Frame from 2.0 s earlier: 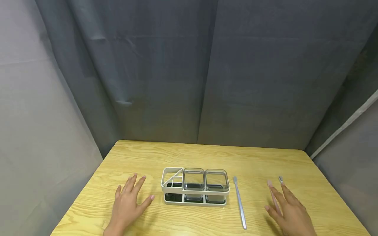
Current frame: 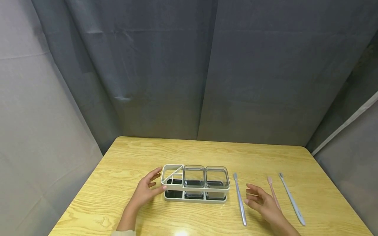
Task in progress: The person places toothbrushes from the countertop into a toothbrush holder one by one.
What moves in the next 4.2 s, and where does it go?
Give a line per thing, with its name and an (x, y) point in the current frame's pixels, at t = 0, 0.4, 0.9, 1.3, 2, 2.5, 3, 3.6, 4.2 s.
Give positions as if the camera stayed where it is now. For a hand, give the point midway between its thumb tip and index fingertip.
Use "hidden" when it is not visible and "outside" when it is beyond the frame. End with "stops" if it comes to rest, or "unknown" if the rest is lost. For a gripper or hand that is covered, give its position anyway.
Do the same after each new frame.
lavender-blue toothbrush: (240, 199) (240, 199) (240, 199) (240, 199) (240, 199) (240, 198) (241, 198) (244, 195) (243, 190)
right hand: (250, 190) (248, 189) (247, 192) (245, 192) (243, 193) (243, 194) (245, 192) (247, 189) (246, 185)

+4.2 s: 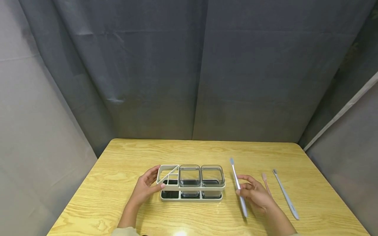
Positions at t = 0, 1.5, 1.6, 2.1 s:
lavender-blue toothbrush: (239, 187) (227, 164) (226, 162) (216, 160)
right hand: (241, 182) (230, 165) (228, 163) (220, 159)

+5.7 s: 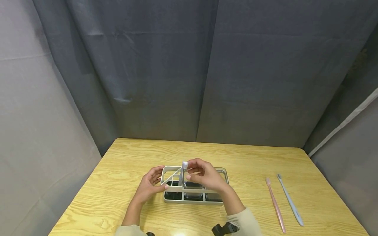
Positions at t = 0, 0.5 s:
right hand: (192, 170) (203, 176)

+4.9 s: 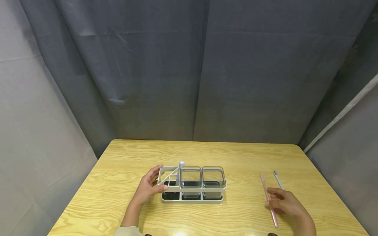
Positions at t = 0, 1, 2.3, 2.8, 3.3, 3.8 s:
pink toothbrush: (269, 201) (264, 199) (244, 180) (234, 173) (227, 162) (220, 158)
right hand: (271, 194) (266, 192) (246, 176) (237, 170) (231, 163) (223, 159)

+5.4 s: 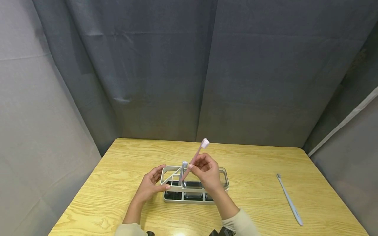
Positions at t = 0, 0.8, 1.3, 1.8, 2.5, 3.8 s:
pink toothbrush: (193, 162) (183, 170) (181, 176) (180, 181) stops
right hand: (197, 163) (188, 170) (188, 176) (187, 178) (194, 175) (236, 176)

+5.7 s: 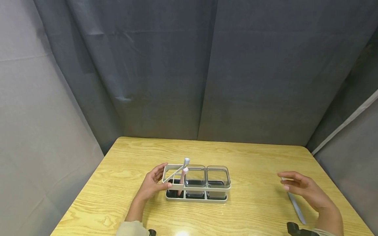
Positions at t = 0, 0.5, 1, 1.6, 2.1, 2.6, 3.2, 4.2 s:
light blue toothbrush: (292, 199) (292, 199) (292, 199) (287, 196) (290, 197) (290, 197) (284, 194) (271, 180)
right hand: (285, 177) (291, 182) (296, 186) (292, 186) (292, 189) (290, 188) (281, 182) (270, 174)

